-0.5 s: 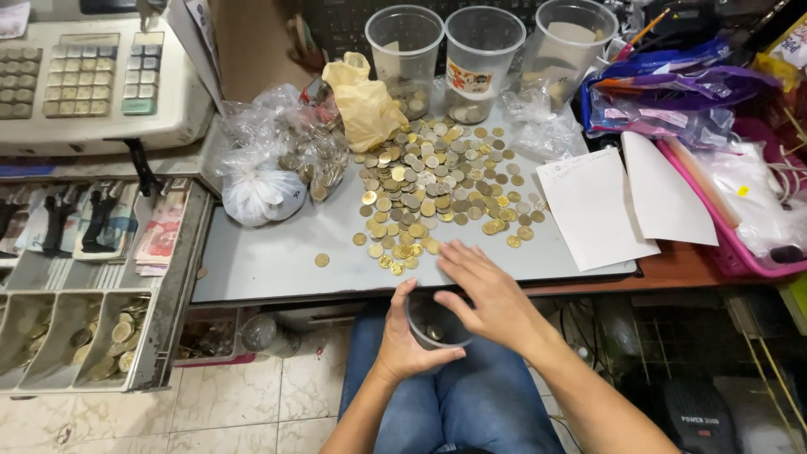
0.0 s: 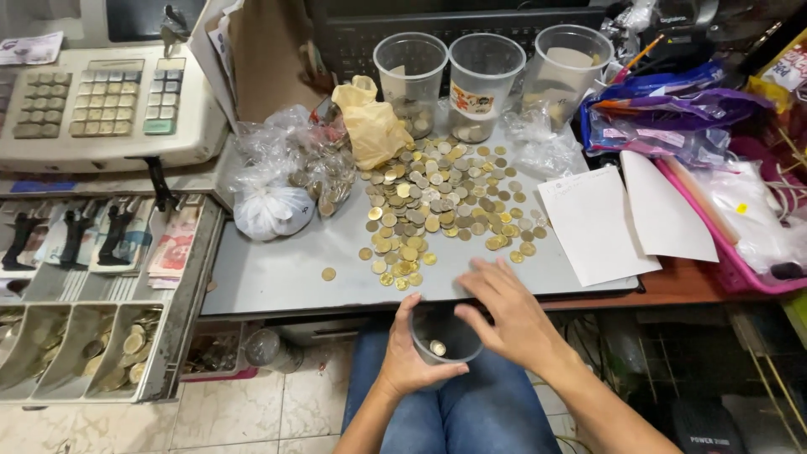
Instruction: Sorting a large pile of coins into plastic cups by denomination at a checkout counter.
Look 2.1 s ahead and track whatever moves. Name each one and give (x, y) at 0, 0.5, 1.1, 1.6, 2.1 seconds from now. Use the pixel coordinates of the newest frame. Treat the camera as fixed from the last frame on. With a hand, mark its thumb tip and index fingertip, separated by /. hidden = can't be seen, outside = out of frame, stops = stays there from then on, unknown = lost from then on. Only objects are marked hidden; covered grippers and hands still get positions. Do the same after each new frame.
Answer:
silver coin: hidden hidden (447, 252) (474, 258) (473, 263)
right hand: (456, 312)/(456, 285) (456, 250)/(473, 205) (453, 275)/(441, 262) (478, 263)/(470, 254) (498, 245)/(482, 242)

